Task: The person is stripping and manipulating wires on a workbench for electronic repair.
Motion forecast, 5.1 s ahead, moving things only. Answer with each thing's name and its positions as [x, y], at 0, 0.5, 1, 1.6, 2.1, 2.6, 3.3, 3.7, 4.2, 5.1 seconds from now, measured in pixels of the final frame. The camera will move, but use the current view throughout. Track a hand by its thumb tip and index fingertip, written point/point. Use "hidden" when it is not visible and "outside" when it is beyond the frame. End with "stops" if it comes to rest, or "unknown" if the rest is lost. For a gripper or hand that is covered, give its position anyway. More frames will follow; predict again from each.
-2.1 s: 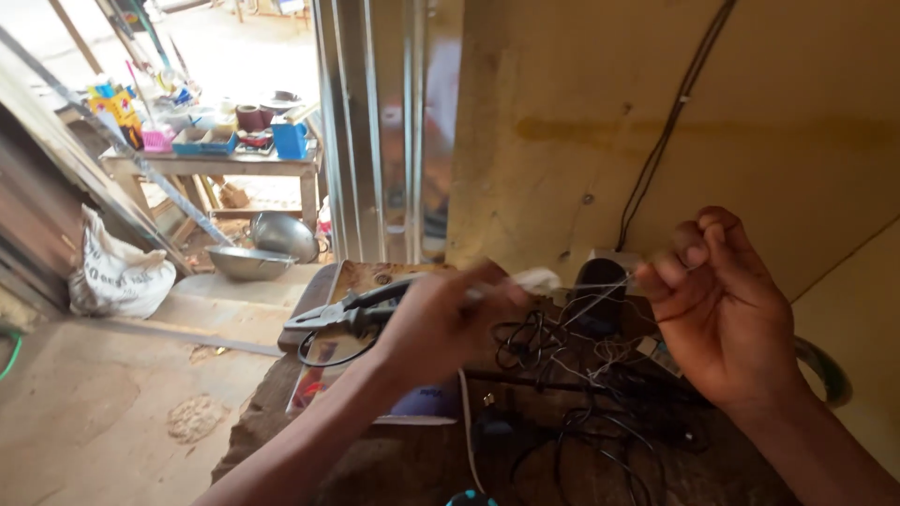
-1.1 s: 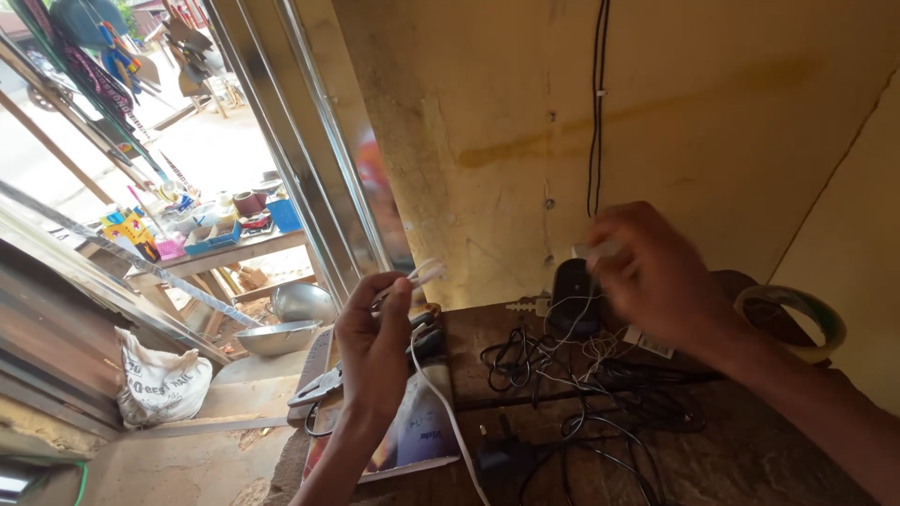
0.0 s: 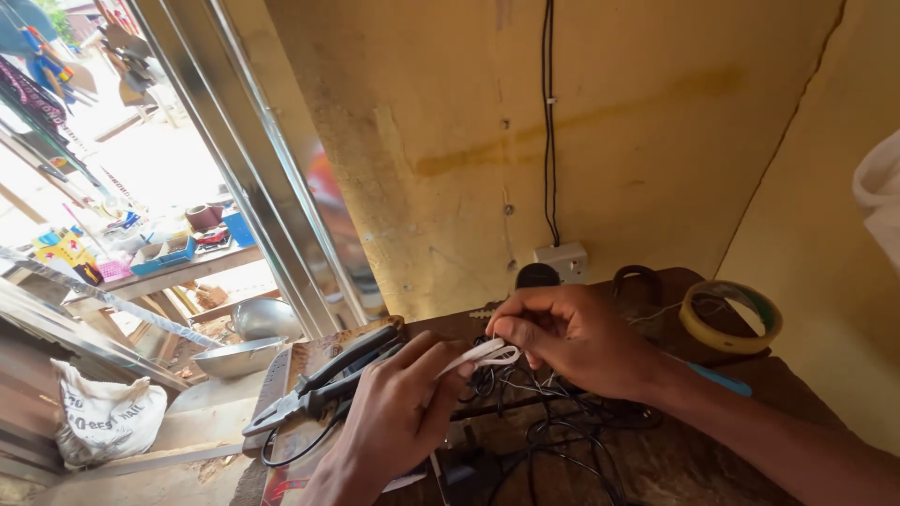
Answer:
white cable with looped end: [467, 360] [469, 372] [453, 357] [441, 368] [466, 363] [484, 375] [410, 304] [462, 341] [457, 354] [435, 364]
thin tangled white wire: [537, 382] [537, 385] [524, 358] [523, 388] [527, 383] [524, 403] [506, 375] [508, 375] [505, 382] [510, 374]
left hand: [461, 372]/[468, 351] [451, 354]/[457, 342] [430, 338]/[439, 348] [397, 316]/[419, 333] [405, 331]/[393, 275] [467, 389]/[472, 365] [403, 336]/[402, 329] [446, 368]/[436, 364] [468, 368]/[465, 327] [449, 369]/[451, 354]
right hand: [503, 329]/[493, 335] [500, 343]/[484, 331] [485, 367]/[469, 334] [505, 324]/[497, 334] [515, 312]/[507, 322] [508, 344]/[501, 351] [514, 329]/[519, 340] [496, 331]/[479, 322] [482, 358]/[471, 349] [519, 303]/[513, 312]

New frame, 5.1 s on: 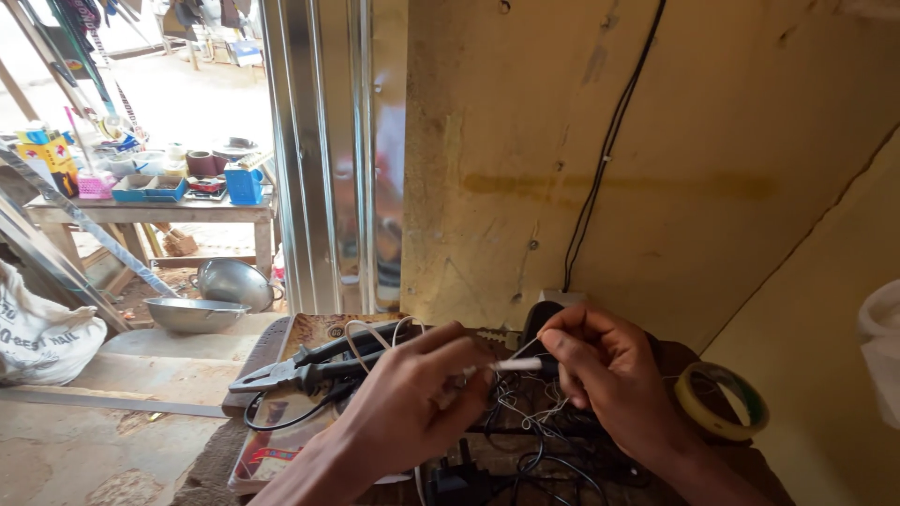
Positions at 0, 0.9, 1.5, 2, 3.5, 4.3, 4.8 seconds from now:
white cable with looped end: [471, 372] [406, 324] [442, 386] [444, 406] [463, 380] [441, 341] [447, 341]
thin tangled white wire: [527, 403] [554, 391] hidden hidden hidden [529, 395] [555, 371]
left hand: [484, 381]/[489, 367] [422, 318]/[421, 310] [453, 391]/[451, 376] [456, 396]/[459, 379] [459, 386]/[461, 371] [451, 348]/[453, 339] [447, 347]/[442, 335]
right hand: [555, 338]/[544, 344] [639, 287]/[632, 291] [508, 407]/[496, 394] [503, 420]/[496, 396] [505, 405]/[507, 395] [542, 331]/[531, 330] [647, 275]/[629, 277]

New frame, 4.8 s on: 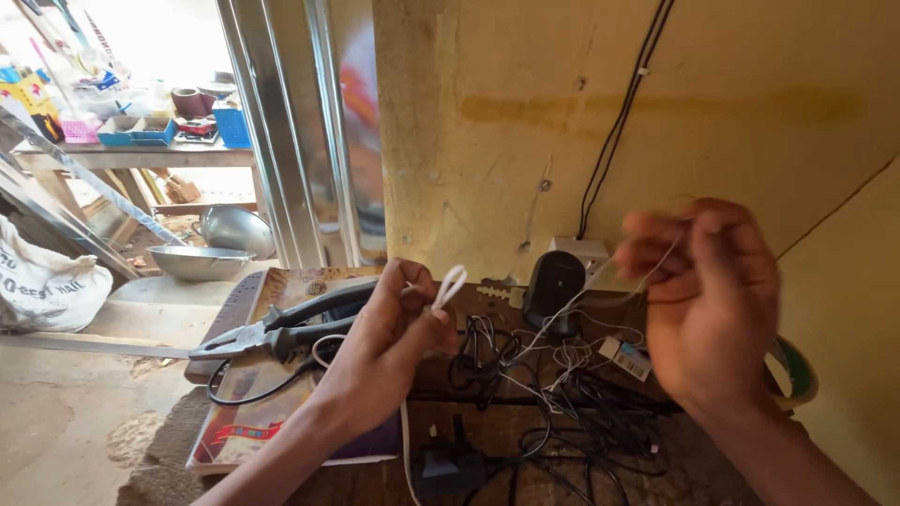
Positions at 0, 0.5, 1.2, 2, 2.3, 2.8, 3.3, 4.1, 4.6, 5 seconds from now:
white cable with looped end: [429, 309] [419, 301] [409, 300] [431, 351] stops
thin tangled white wire: [567, 344] [559, 364] [526, 369] [565, 363] [536, 367] [541, 356] [526, 373] [551, 352] [558, 352] [528, 373]
thin black cable: [482, 358] [482, 358] [485, 349] [530, 351] [500, 317] [464, 279] [483, 311] [449, 295] [452, 293] [483, 323]
left hand: [435, 313]/[429, 299] [426, 297]/[439, 303] [416, 301]/[416, 279] [537, 472]/[526, 345] [501, 359]/[504, 298] [439, 307]/[447, 294] [467, 335]/[481, 324] [430, 301]/[436, 290] [424, 300]/[431, 284] [466, 340]/[481, 326]
right hand: [698, 223]/[672, 225] [656, 232]/[624, 252] [534, 332]/[513, 324] [576, 306]/[569, 294] [548, 331]/[523, 289] [569, 283]/[563, 266] [519, 341]/[521, 331] [737, 215]/[730, 171] [624, 246]/[635, 208] [509, 345]/[517, 316]

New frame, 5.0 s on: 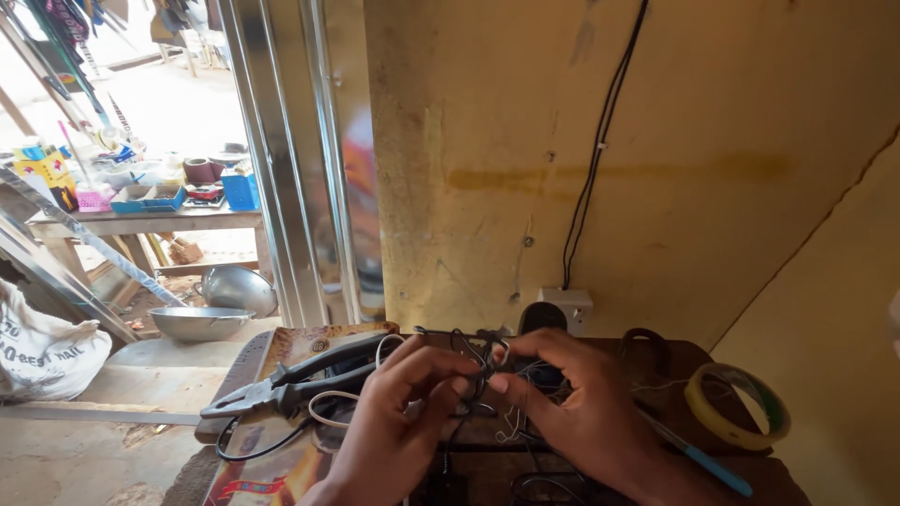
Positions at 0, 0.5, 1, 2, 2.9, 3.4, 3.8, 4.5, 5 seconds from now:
thin tangled white wire: [517, 410] [541, 372] [553, 345] [520, 369] [571, 365] [553, 367] [499, 350] [670, 293] [568, 358]
thin black cable: [475, 365] [441, 345] [418, 343] [446, 350] [423, 358] [438, 347] [443, 349] [424, 336] [438, 355]
left hand: [459, 381]/[471, 368] [420, 353]/[426, 341] [391, 334]/[398, 327] [421, 350]/[427, 342] [388, 339]/[392, 333] [418, 345]/[425, 333] [418, 345]/[425, 332] [417, 343]/[423, 331] [416, 368]/[421, 351]
right hand: [498, 384]/[504, 357] [584, 304]/[580, 299] [734, 266]/[724, 267] [520, 350]/[529, 300] [743, 265]/[749, 256] [648, 320]/[648, 319] [509, 371]/[513, 353] [835, 196]/[812, 199] [625, 318]/[615, 333]

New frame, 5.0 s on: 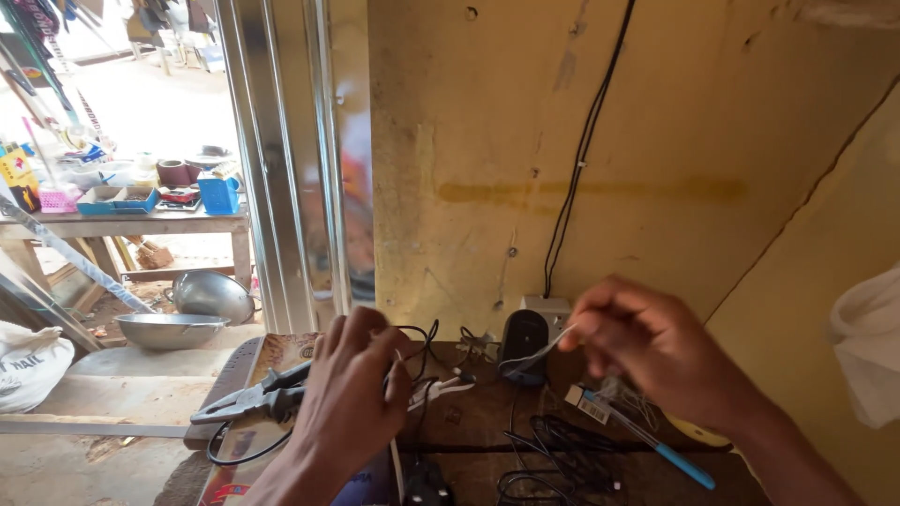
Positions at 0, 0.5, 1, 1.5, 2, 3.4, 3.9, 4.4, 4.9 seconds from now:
thin tangled white wire: [541, 354] [519, 409] [509, 408] [465, 378] [469, 355] [549, 333] [553, 381] [444, 383] [547, 392]
thin black cable: [419, 351] [441, 360] [458, 354] [444, 346] hidden [357, 319] [345, 317] [400, 333] [344, 307]
left hand: [397, 363]/[402, 348] [461, 408]/[436, 397] [451, 397]/[449, 377] [436, 414]/[460, 350] [434, 404]/[463, 366] [339, 290]/[343, 328] [339, 296]/[327, 337] [395, 319]/[382, 346] [344, 297]/[337, 338]
right hand: [594, 315]/[585, 331] [568, 367]/[576, 377] [489, 381]/[492, 362] [485, 373]/[481, 364] [492, 375]/[488, 370] [711, 238]/[703, 238] [719, 301]/[721, 292] [432, 370]/[426, 330] [720, 287]/[711, 289]

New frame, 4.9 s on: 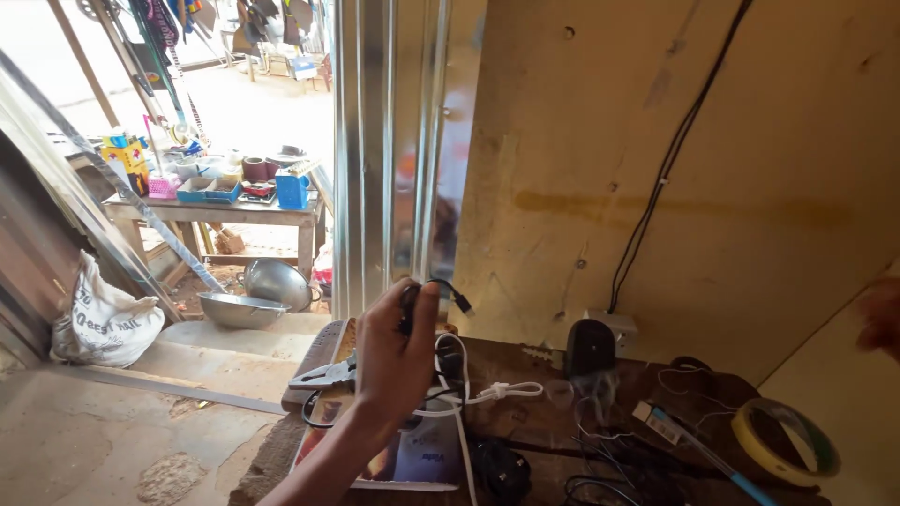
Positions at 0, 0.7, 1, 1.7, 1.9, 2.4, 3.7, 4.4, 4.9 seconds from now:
thin tangled white wire: [605, 401] [592, 393] [580, 386] stops
thin black cable: [433, 295] [503, 337] [526, 323] [558, 269] [541, 273] [531, 330] [531, 350] [530, 346] [532, 339]
left hand: [435, 287]/[424, 323] [482, 338]/[486, 335] [504, 359]/[502, 332] [488, 334]/[479, 332] [493, 331]/[487, 315] [519, 359]/[522, 331] [514, 343]/[525, 339] [511, 339]/[516, 335] [515, 345]/[520, 338]
right hand: [801, 312]/[789, 313] [521, 383]/[506, 318] [569, 332]/[552, 338] [672, 292]/[649, 289] [644, 301]/[618, 303] [582, 351]/[569, 332] [562, 369]/[550, 353] [552, 376]/[547, 359] [562, 345]/[551, 336]

